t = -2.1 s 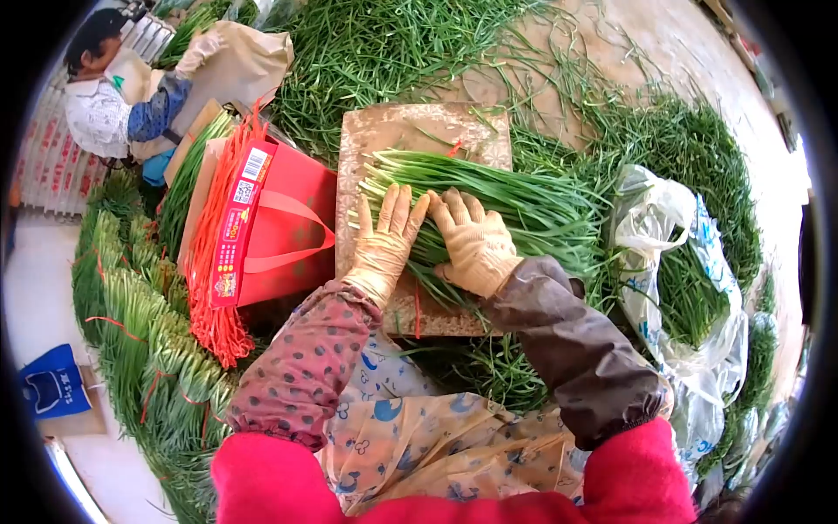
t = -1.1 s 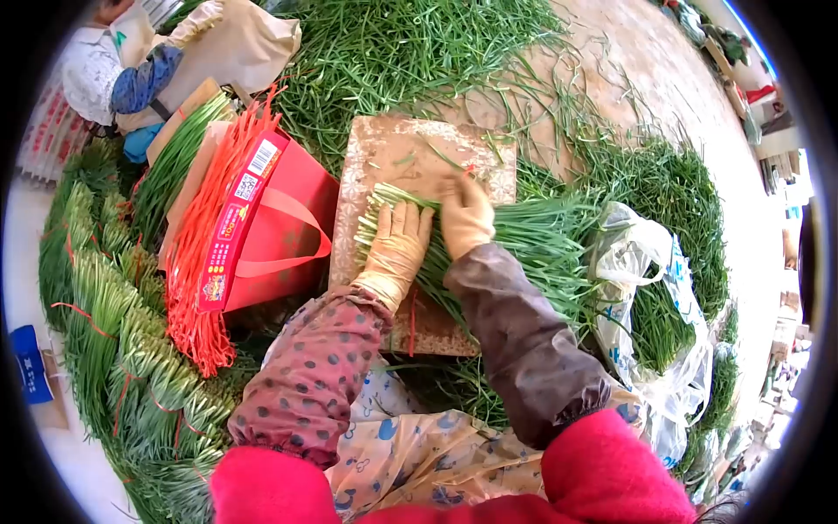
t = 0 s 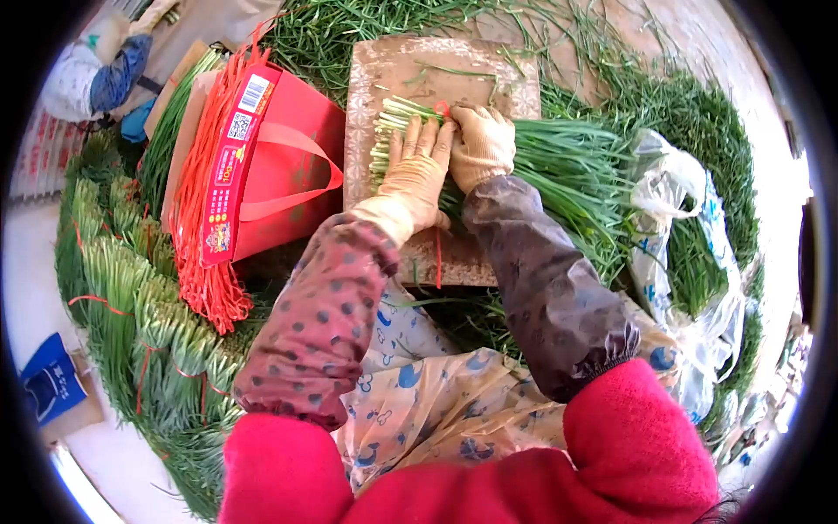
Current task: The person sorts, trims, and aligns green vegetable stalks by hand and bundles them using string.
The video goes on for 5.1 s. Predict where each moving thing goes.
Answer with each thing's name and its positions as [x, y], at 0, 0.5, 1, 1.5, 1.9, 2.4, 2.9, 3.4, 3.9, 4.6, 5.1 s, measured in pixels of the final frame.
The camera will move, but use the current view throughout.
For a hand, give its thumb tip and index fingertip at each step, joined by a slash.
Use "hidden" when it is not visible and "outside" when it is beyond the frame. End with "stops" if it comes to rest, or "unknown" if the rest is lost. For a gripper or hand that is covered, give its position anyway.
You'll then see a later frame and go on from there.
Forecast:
bunch of green chives: [498, 170] [501, 172] [508, 170] [513, 153] [515, 149] [512, 154] [505, 158] [516, 159] [555, 164] [527, 160] [519, 176]
red tying string: [439, 252] [438, 263] [432, 257] [446, 140] [438, 135] [437, 135] [438, 166] [434, 164] [406, 119] [436, 163] [451, 187]
left hand: [443, 206]/[450, 121] [439, 256]/[446, 241] [425, 250]/[424, 240] [456, 159]/[460, 163] [451, 151]/[459, 156] [450, 146]/[458, 151] [426, 110]/[409, 97] [391, 89]/[391, 59] [440, 143]/[443, 124] [458, 187]/[457, 174] [462, 200]/[465, 195]
right hand: [454, 123]/[454, 113] [456, 119]/[456, 112] [458, 119]/[460, 110] [458, 121]/[456, 114] [461, 121]/[462, 110] [460, 136]/[453, 123] [453, 129]/[456, 125] [454, 129]/[454, 126] [460, 123]/[465, 114] [511, 203]/[513, 188] [562, 228]/[559, 225]

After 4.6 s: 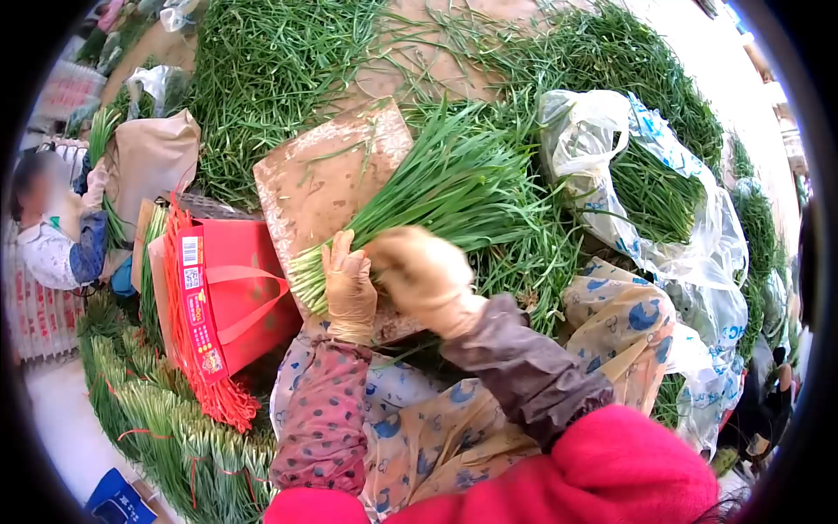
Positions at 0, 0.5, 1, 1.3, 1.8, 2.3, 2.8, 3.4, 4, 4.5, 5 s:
bunch of green chives: [412, 203] [412, 221] [412, 222] [413, 218] [414, 211] [420, 211] [411, 219] [419, 218] [416, 218] [410, 218] [409, 225]
red tying string: [353, 241] [379, 254] [385, 255] stops
left hand: [363, 258]/[358, 247] [372, 266]/[373, 261] [374, 269]/[374, 263] unknown
right hand: [382, 262]/[377, 250] [471, 247]/[472, 243] [461, 203]/[452, 191] [451, 216]/[438, 206] [434, 241]/[433, 234] [464, 294]/[452, 288] [466, 154]/[458, 153] [488, 212]/[499, 210] [423, 209]/[404, 192] [480, 153]/[473, 150] [464, 239]/[417, 174]

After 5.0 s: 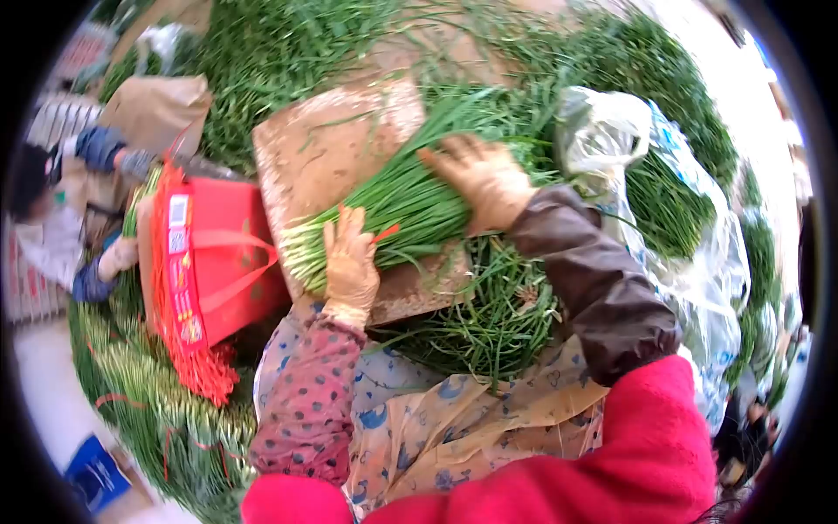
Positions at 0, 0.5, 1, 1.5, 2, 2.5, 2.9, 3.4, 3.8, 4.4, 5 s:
bunch of green chives: [412, 203] [385, 201] [342, 201] [380, 197] [381, 188] [389, 180] [414, 160] [409, 169] [402, 305] hidden hidden
red tying string: [385, 234] [333, 228] [348, 218] [363, 209] [338, 196] [344, 227] [317, 229] [388, 252] hidden hidden hidden
left hand: [371, 243]/[370, 239] [341, 236]/[336, 224] [362, 231]/[360, 224] [355, 217]/[351, 211] [358, 224]/[319, 186] [339, 216]/[329, 192] [380, 230]/[351, 188] [379, 246]/[347, 201] [393, 330]/[380, 318] unknown
right hand: [469, 225]/[427, 150] [500, 152]/[461, 120] [301, 213]/[233, 216] [464, 228]/[445, 206] [338, 189]/[341, 193] [354, 269]/[355, 264] [319, 234]/[315, 223] [409, 308]/[406, 286] [483, 221]/[475, 188] [128, 174]/[72, 286] [394, 431]/[380, 391]

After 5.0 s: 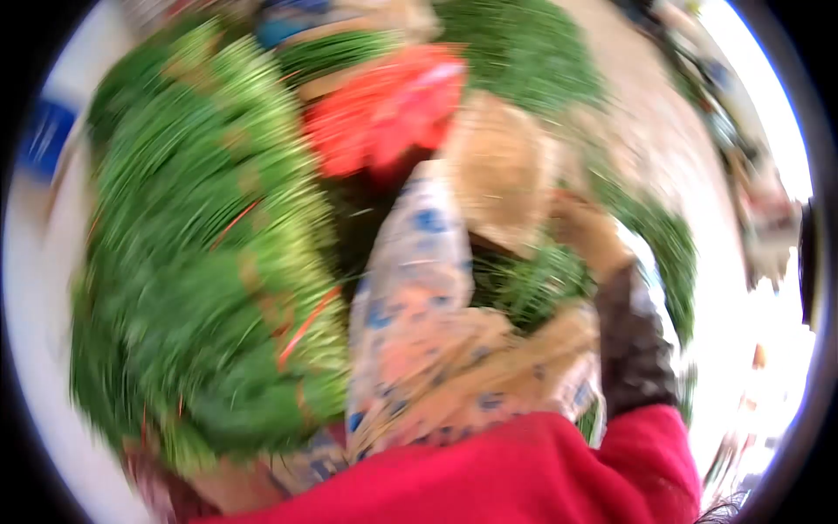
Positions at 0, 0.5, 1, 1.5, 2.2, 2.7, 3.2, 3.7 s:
handful of green chives: hidden hidden hidden hidden [550, 431] [596, 435] [589, 446] [578, 430]
white plastic bag with blue print: hidden [582, 444] [582, 444] [588, 444] [593, 449] [612, 443] [602, 448] [602, 448]
left hand: [150, 410]/[120, 401] [294, 134]/[286, 91] [613, 373]/[643, 351] [585, 364]/[598, 354] [591, 365]/[601, 361] [601, 378]/[634, 366] [581, 451]/[582, 437] [558, 438]/[565, 441]
right hand: [568, 205]/[555, 197] [581, 395]/[581, 379] [585, 435]/[588, 431] [554, 400]/[563, 391] [547, 387]/[547, 382] [591, 437]/[616, 435] [589, 450]/[616, 448] [576, 443]/[596, 426]

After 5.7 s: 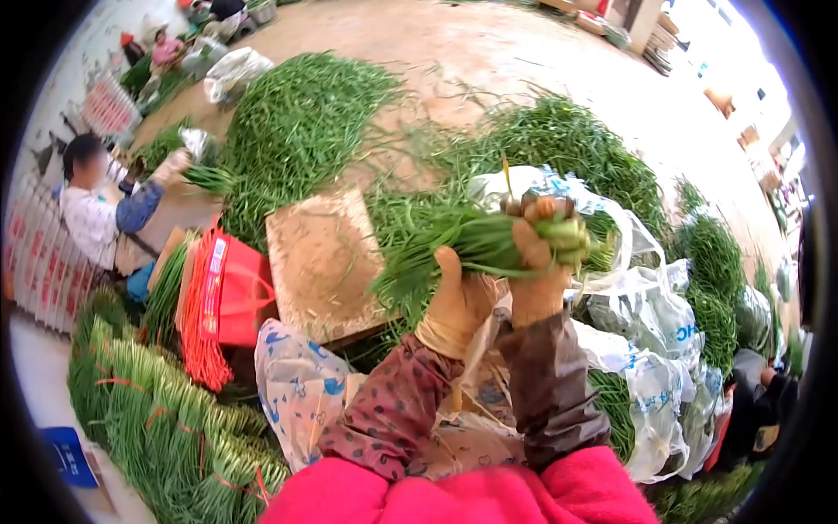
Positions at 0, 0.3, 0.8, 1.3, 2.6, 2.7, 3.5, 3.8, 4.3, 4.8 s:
handful of green chives: [484, 245] [416, 270] [394, 225] [324, 227] [372, 327] [360, 331] [387, 360] [379, 357] [378, 365] [354, 374]
left hand: [441, 245]/[486, 242] [409, 258]/[436, 247] [426, 276]/[420, 247] [351, 271]/[346, 239] [375, 334]/[395, 318] [365, 337]/[385, 323] [399, 362]/[411, 352] [388, 362]/[403, 351] [387, 365]/[405, 352] [361, 369]/[379, 356]
right hand: [513, 225]/[545, 207] [465, 311]/[458, 278] [406, 239]/[404, 184] [341, 258]/[331, 226] [388, 413]/[353, 401] [394, 429]/[357, 409] [423, 433]/[409, 413] [420, 433]/[405, 414] [418, 428]/[407, 411] [405, 434]/[390, 416]

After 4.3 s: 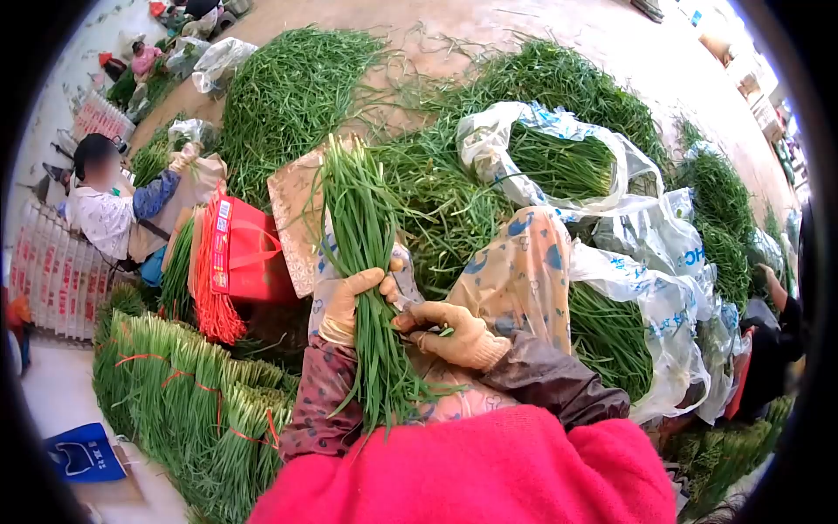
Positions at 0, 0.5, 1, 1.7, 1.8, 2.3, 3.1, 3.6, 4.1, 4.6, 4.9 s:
handful of green chives: [369, 272] [346, 284] [332, 281] [321, 288] [318, 290] [320, 275] [324, 291] [302, 288] [334, 291] [326, 318] [324, 322]
left hand: [376, 269]/[395, 260] [351, 276]/[369, 264] [340, 278]/[359, 265] [324, 284]/[340, 268] [320, 287]/[336, 271] [332, 285]/[346, 270] [326, 299]/[345, 286] [311, 301]/[326, 288] [355, 324]/[350, 303] [322, 352]/[311, 318] [319, 360]/[312, 314]
right hand: [416, 340]/[403, 322] [404, 348]/[387, 329] [406, 346]/[392, 326] [402, 341]/[390, 324] [399, 344]/[388, 326] [405, 342]/[393, 330] [422, 346]/[410, 336] [413, 318]/[407, 299] [365, 185]/[374, 172] [449, 181]/[441, 176] [357, 273]/[341, 231]

